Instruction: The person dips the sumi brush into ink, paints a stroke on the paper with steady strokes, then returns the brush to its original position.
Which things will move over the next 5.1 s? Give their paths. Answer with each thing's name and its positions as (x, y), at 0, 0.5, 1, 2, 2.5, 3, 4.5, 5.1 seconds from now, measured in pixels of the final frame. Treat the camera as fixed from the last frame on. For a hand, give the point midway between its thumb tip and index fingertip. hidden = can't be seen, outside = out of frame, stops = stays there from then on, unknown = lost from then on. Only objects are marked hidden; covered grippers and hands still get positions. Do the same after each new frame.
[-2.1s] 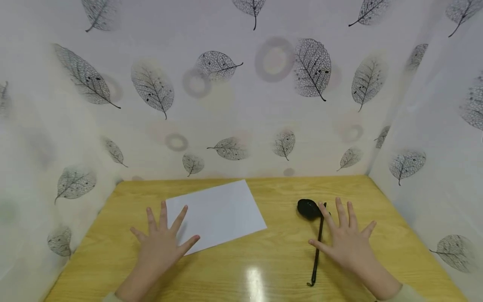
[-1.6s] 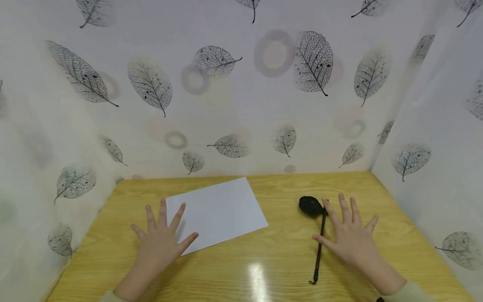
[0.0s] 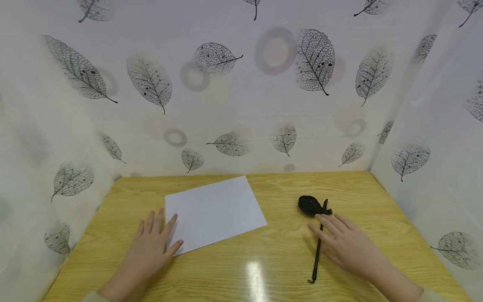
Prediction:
white sheet of paper: (214, 211) (214, 211) (214, 212) (223, 219) (229, 222) hidden (248, 227) (249, 228)
dark sumi brush: (320, 237) (320, 237) (320, 237) (320, 237) (320, 237) (320, 237) (322, 226) (327, 216)
left hand: (180, 229) (180, 231) (179, 234) (186, 236) (191, 237) unknown
right hand: (312, 238) (312, 242) (315, 242) (317, 242) (317, 242) (317, 242) (324, 226) (331, 212)

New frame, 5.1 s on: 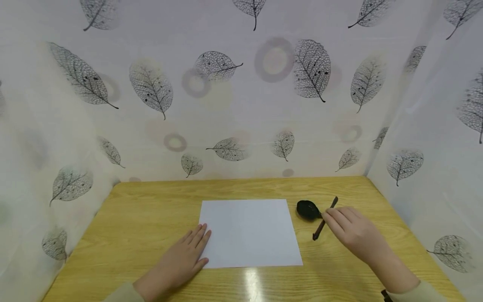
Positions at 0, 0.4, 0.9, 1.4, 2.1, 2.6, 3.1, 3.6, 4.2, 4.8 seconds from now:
dark sumi brush: (325, 219) (331, 210) (337, 201) (345, 195) (342, 195) (343, 197) (353, 196) (355, 198) (362, 199) (365, 199)
right hand: (329, 215) (332, 207) (335, 201) (343, 194) (338, 196) (338, 198) (351, 195) (353, 198) (360, 199) (362, 198)

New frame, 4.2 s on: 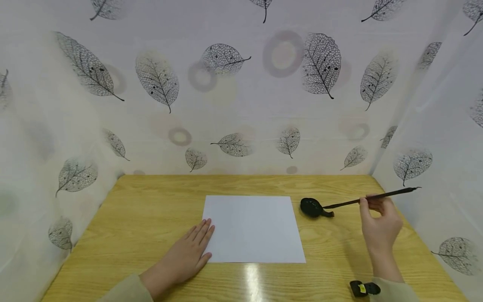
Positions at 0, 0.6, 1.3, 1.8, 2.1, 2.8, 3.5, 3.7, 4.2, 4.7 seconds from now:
dark sumi brush: (368, 199) (371, 199) (366, 198) (366, 200) (374, 199) (364, 194) (350, 190) (342, 191) (328, 189) (311, 190)
right hand: (366, 198) (368, 197) (365, 197) (366, 198) (371, 197) (360, 192) (342, 189) (338, 189) (324, 188) (307, 189)

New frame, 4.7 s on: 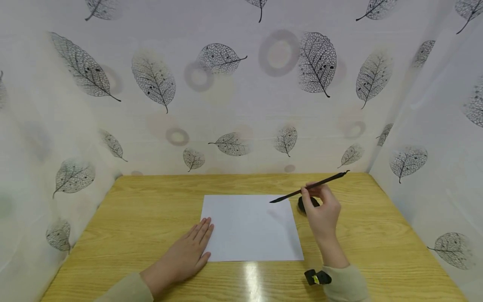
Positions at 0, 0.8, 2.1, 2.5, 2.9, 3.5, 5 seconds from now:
dark sumi brush: (308, 188) (286, 189) (260, 196) (255, 198) (253, 198) (250, 201) (249, 202)
right hand: (304, 188) (283, 189) (258, 196) (253, 197) (250, 198) (247, 200) (246, 202)

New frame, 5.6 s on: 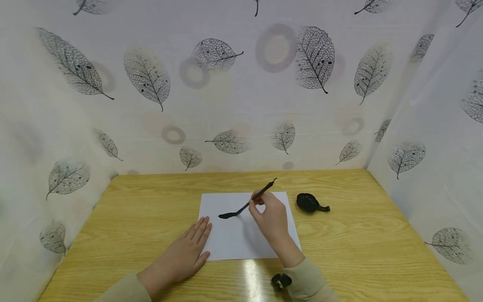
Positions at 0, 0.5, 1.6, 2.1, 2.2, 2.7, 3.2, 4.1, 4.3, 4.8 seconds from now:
dark sumi brush: (254, 199) (265, 196) (291, 196) (296, 198) (296, 198) (300, 200) (301, 199) (299, 197) (298, 196) (305, 192)
right hand: (251, 200) (262, 197) (288, 197) (293, 199) (294, 199) (297, 201) (297, 201) (295, 200) (295, 198) (301, 193)

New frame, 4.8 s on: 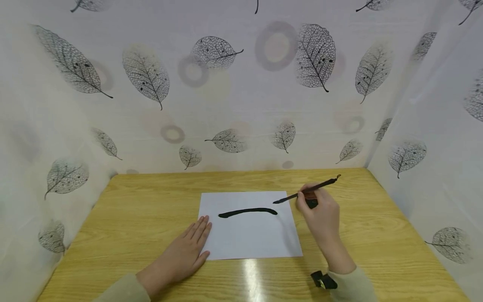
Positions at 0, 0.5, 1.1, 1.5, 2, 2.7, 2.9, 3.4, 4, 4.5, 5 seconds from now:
dark sumi brush: (305, 191) (311, 191) (316, 200) (319, 211) (324, 218) (327, 223) (326, 226) (322, 231) (320, 232) stops
right hand: (301, 192) (307, 189) (313, 197) (318, 206) (325, 214) (327, 223) (326, 228) (320, 234) (318, 236) (318, 239) (318, 241)

